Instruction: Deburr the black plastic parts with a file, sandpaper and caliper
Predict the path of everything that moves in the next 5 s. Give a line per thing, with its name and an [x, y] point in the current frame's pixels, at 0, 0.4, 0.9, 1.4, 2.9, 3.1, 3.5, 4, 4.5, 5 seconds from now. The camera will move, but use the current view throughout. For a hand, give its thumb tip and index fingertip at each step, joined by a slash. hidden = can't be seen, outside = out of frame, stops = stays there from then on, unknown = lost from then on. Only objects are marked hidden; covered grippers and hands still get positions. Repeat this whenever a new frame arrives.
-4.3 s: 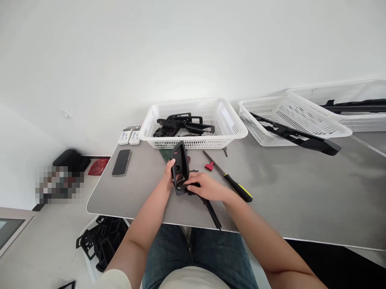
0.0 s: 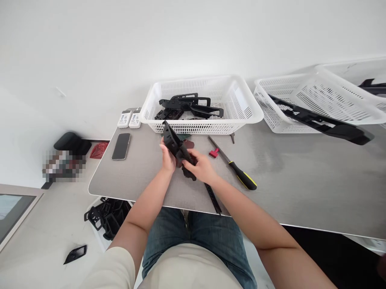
black plastic frame part: [173, 143] [181, 151] [184, 155] [180, 151] [180, 151] [181, 152] [182, 154] [184, 156] [190, 166] [184, 157]
dark sandpaper piece: [189, 166] [203, 152] [187, 146] [196, 171] [183, 165] [210, 153] [196, 163] [201, 157] [207, 143] [209, 171]
left hand: [160, 139]/[171, 134] [173, 137]/[180, 141] [180, 140]/[182, 147] [172, 138]/[176, 145] [172, 137]/[178, 146] unknown
right hand: [182, 161]/[181, 154] [200, 146]/[198, 145] [195, 155]/[185, 150] [190, 163]/[186, 164] [193, 160]/[186, 162] [210, 146]/[204, 145] [192, 159]/[190, 158] [196, 156]/[196, 153] [210, 145]/[206, 142] [206, 155]/[202, 156]

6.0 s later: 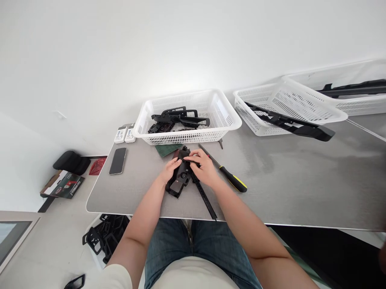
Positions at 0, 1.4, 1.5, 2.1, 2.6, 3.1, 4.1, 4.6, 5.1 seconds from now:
black plastic frame part: [179, 174] [172, 168] [175, 167] [166, 164] [167, 163] [167, 163] [161, 161] [165, 162] [167, 163]
dark sandpaper piece: [191, 166] [175, 170] [176, 172] [172, 185] [170, 185] [180, 174] [176, 180] [196, 157] [197, 161]
left hand: [182, 159]/[185, 161] [168, 151]/[172, 156] [167, 150]/[172, 156] [154, 151]/[162, 151] [151, 151]/[159, 150] [152, 151]/[160, 151] [142, 157]/[151, 153] [149, 149]/[159, 148] [156, 147]/[161, 145]
right hand: [192, 161]/[183, 160] [179, 176]/[172, 175] [180, 172]/[173, 171] [178, 185]/[171, 184] [181, 183]/[176, 188] [189, 169]/[185, 172] [180, 178]/[173, 177] [202, 158]/[199, 152] [201, 158]/[205, 151]

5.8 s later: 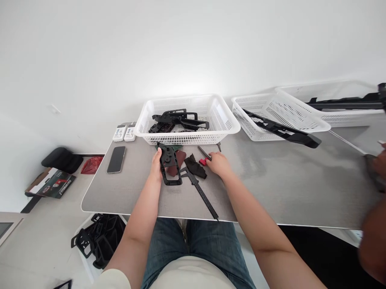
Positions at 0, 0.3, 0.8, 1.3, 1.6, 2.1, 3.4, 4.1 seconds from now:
black plastic frame part: [170, 164] [170, 164] [171, 165] [173, 173] [174, 176] [173, 174] [175, 175] [188, 164]
black caliper: [201, 192] [201, 192] [202, 168] [191, 156] [197, 160] [196, 161] [203, 158] [200, 155]
left hand: [160, 147]/[167, 147] [161, 147]/[167, 148] [163, 148]/[169, 150] [173, 153]/[178, 157] [176, 156]/[181, 158] [174, 155]/[179, 157] [177, 156]/[180, 158] [179, 154]/[179, 152]
right hand: [209, 158]/[208, 154] [204, 165]/[206, 166] [201, 171]/[200, 173] [194, 159]/[191, 155] [197, 164]/[195, 157] [198, 166]/[193, 158] [202, 163]/[201, 155] [200, 160]/[199, 155]

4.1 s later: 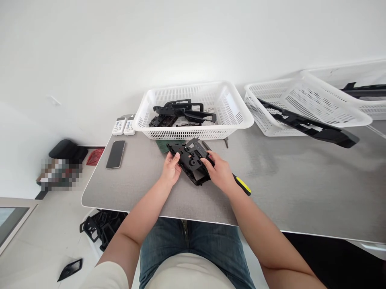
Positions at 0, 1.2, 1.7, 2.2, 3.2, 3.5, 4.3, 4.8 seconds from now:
black plastic frame part: [189, 162] [190, 164] [190, 164] [191, 164] [191, 164] [190, 167] [180, 179] [179, 179]
black caliper: [203, 153] [205, 153] [205, 154] [205, 153] [205, 154] [208, 151] [201, 162] [200, 162]
left hand: [180, 151]/[180, 149] [180, 152]/[182, 148] [181, 153]/[182, 149] [181, 153]/[181, 148] [181, 152]/[182, 148] [178, 151]/[180, 151] [184, 157]/[189, 159] [185, 158]/[189, 160]
right hand: [203, 157]/[202, 152] [204, 157]/[205, 151] [203, 156]/[204, 152] [204, 158]/[206, 152] [203, 158]/[205, 153] [205, 156]/[206, 151] [202, 166]/[198, 159] [201, 166]/[198, 159]

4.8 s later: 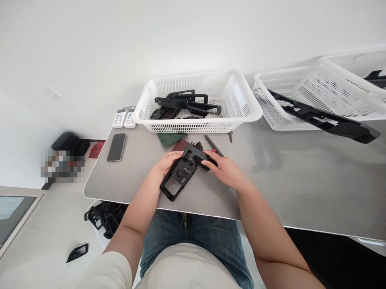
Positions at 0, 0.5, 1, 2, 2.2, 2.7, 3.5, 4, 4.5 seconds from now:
black plastic frame part: [180, 173] [180, 173] [180, 174] [179, 146] [182, 144] [194, 166] [171, 147] stops
left hand: [186, 152]/[191, 154] [186, 152]/[191, 154] [186, 152]/[190, 154] [173, 145]/[169, 134] [171, 147]/[176, 135] [186, 157]/[183, 152] [159, 139]/[158, 136] stops
right hand: [203, 160]/[200, 153] [203, 160]/[200, 153] [203, 160]/[200, 153] [198, 155]/[197, 155] [201, 153]/[200, 151] [200, 153]/[199, 148] [196, 158]/[196, 152] stops

